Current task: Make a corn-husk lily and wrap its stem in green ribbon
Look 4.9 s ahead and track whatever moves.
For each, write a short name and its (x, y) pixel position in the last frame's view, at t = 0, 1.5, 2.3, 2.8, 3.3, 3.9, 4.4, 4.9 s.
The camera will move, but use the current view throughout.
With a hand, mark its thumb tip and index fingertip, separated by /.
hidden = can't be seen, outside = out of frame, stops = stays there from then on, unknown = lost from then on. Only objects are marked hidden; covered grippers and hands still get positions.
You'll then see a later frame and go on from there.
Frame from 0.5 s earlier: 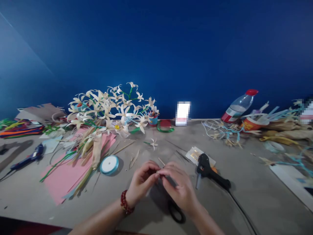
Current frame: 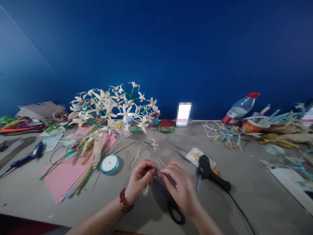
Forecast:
small pale corn-husk piece on a thin stem: (156, 172) (159, 174) (157, 173) (158, 170) (161, 178) (159, 176) (158, 176) (158, 173)
left hand: (156, 169)/(156, 170) (159, 174)/(156, 177) (158, 172)/(156, 174) (159, 169)/(156, 172) (160, 173)/(158, 178) (159, 170)/(156, 174) stops
right hand: (164, 174)/(160, 174) (165, 177)/(159, 177) (164, 178)/(156, 177) (165, 176)/(160, 174) (166, 177)/(164, 181) (164, 179)/(163, 182) (163, 180)/(158, 174) (162, 174)/(160, 179)

